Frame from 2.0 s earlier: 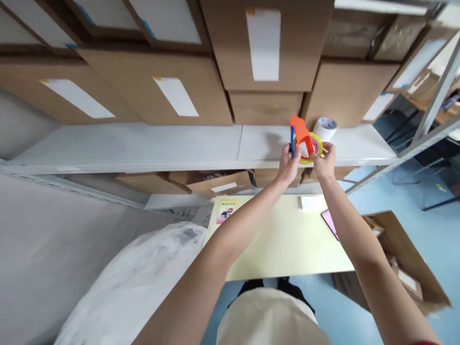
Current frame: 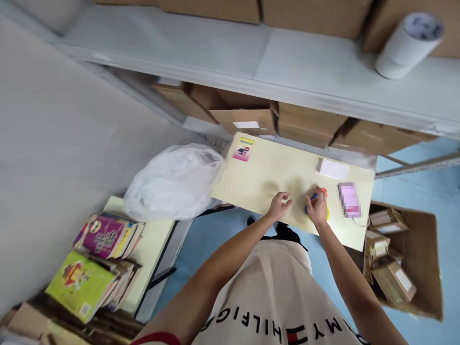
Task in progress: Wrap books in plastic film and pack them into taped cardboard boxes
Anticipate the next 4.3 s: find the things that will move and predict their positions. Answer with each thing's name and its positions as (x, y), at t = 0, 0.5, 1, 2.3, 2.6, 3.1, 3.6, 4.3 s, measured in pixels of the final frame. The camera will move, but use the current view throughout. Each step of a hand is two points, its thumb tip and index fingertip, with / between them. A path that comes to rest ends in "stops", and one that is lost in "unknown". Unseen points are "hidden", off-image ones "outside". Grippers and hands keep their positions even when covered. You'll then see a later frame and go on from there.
white wrapping film strip: hidden hidden hidden (14, 180) (148, 195) (244, 194) (254, 189) (254, 192)
left hand: (291, 201)/(290, 197) (182, 229)/(183, 226) (111, 263)/(116, 260) (131, 190)/(133, 184) (168, 174)/(175, 173) (205, 165)/(214, 164) (228, 178)/(237, 172) (235, 199)/(235, 178)
right hand: (307, 196)/(311, 190) (201, 222)/(201, 213) (131, 245)/(132, 242) (16, 138)/(41, 137) (225, 161)/(231, 166) (299, 199)/(296, 195) (286, 199)/(290, 188) (278, 208)/(290, 194)

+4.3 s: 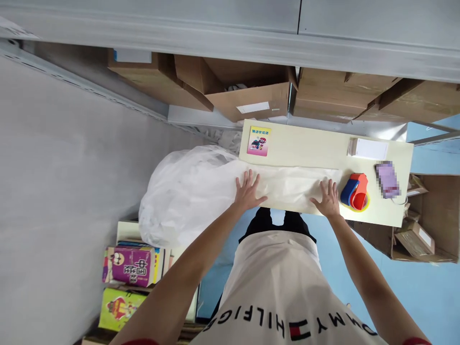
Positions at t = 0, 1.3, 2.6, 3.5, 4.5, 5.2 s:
white wrapping film strip: (286, 187) (279, 187) (278, 182) (278, 183) (271, 177) (270, 178)
small yellow and pink book: (259, 141) (264, 145) (311, 190) stops
left hand: (265, 196)/(258, 174) (254, 153)/(258, 145) (302, 205)/(308, 194) (302, 204)/(308, 195) (301, 201)/(310, 193) (307, 206)/(310, 198)
right hand: (311, 197)/(321, 181) (264, 152)/(267, 146) (321, 207)/(334, 197) (316, 200)/(321, 193) (311, 197)/(308, 195) (315, 196)/(319, 192)

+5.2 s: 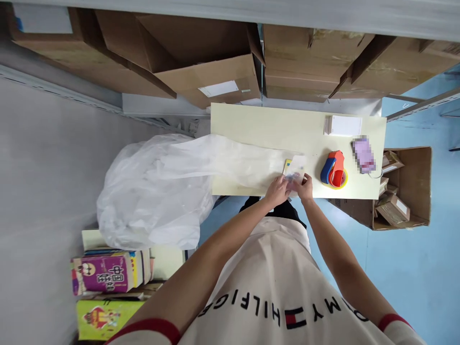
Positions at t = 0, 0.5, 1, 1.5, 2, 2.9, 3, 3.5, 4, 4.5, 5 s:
white wrapping film strip: (248, 167) (243, 169) (242, 169) (262, 165) (256, 164) (266, 169) (266, 169) (281, 165) (265, 163) (256, 154) (227, 124)
small yellow and pink book: (291, 172) (286, 172) (282, 172) (300, 171) (281, 166) hidden hidden hidden hidden hidden hidden
left hand: (288, 191)/(291, 183) (286, 170)/(290, 180) (275, 179)/(274, 180) (294, 179)/(294, 177) (273, 169)/(271, 168) (264, 172)/(266, 180) (264, 173)/(266, 180) (280, 172)/(283, 172) (253, 170)/(258, 171) (252, 170)/(252, 167) (228, 145)/(226, 138)
right hand: (295, 181)/(300, 176) (281, 182)/(287, 176) (285, 183)/(288, 177) (300, 178)/(304, 175) (284, 180)/(288, 173) (277, 179)/(282, 172) (278, 179)/(282, 171) (286, 175)/(289, 169) (267, 178)/(270, 170) (262, 173)/(266, 164) (237, 148)/(236, 137)

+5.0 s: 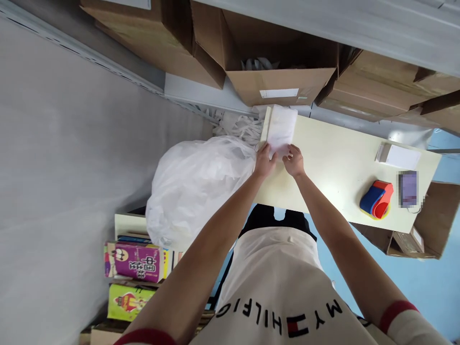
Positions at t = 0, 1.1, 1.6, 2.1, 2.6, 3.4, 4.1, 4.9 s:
small cardboard box with white labels: hidden hidden outside outside outside outside outside (281, 317)
left hand: (276, 152)/(274, 145) (279, 208)/(277, 198) (244, 289)/(238, 276) outside outside outside outside (266, 304)/(262, 300)
right hand: (284, 157)/(284, 145) (301, 208)/(299, 193) (261, 281)/(258, 263) outside outside outside outside (323, 297)/(324, 274)

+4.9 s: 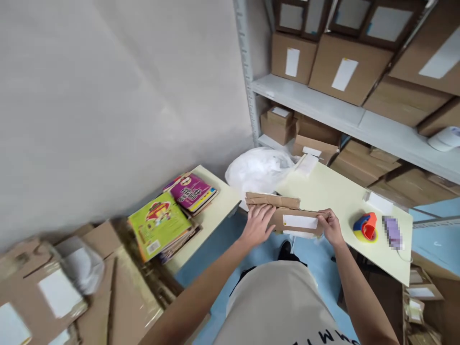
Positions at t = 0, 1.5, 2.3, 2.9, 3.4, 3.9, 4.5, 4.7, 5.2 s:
orange and blue tape dispenser: (365, 227) (365, 227) (365, 227) (365, 227) (365, 227) (365, 227) (365, 227) (361, 225) (366, 214)
small cardboard box with white labels: (286, 216) (337, 185) (335, 181) (331, 187) (328, 192) (333, 192) stops
left hand: (272, 221)/(276, 207) (317, 187)/(317, 187) (318, 174)/(322, 174) (315, 176)/(317, 167) (314, 192)/(320, 176) (319, 196)/(325, 175) (321, 193)/(327, 182) (321, 194)/(327, 183) (320, 199)/(326, 187)
right hand: (316, 212)/(318, 213) (357, 196)/(357, 193) (351, 188)/(361, 184) (351, 197)/(345, 191) (338, 205)/(345, 192) (339, 203)/(347, 195) (346, 205)/(353, 200) (356, 216)/(358, 222) (380, 205)/(377, 215)

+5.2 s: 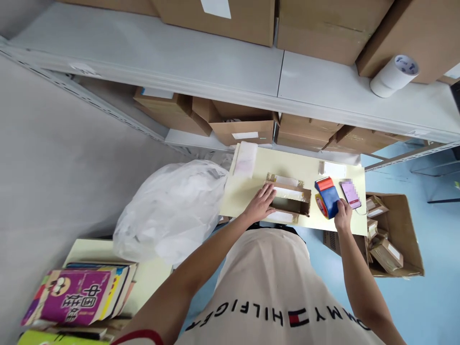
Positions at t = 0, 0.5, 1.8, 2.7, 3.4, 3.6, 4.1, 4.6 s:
orange and blue tape dispenser: (327, 197) (302, 195) (314, 199) (313, 200) (327, 202) (322, 201) (327, 204) (323, 197)
small cardboard box with white labels: (288, 198) (283, 202) (281, 201) (285, 201) (289, 198) (281, 196) stops
left hand: (275, 210)/(277, 191) (272, 194)/(273, 188) (258, 191)/(252, 189) (276, 217)/(286, 185) (274, 210)/(285, 182) (296, 220)/(306, 192) (301, 215)/(309, 196) (305, 221)/(312, 197)
right hand: (337, 199)/(336, 208) (309, 187)/(318, 197) (316, 192)/(327, 203) (316, 193)/(322, 203) (329, 197)/(335, 205) (322, 195)/(328, 203) (323, 202)/(334, 207) (325, 197)/(329, 203)

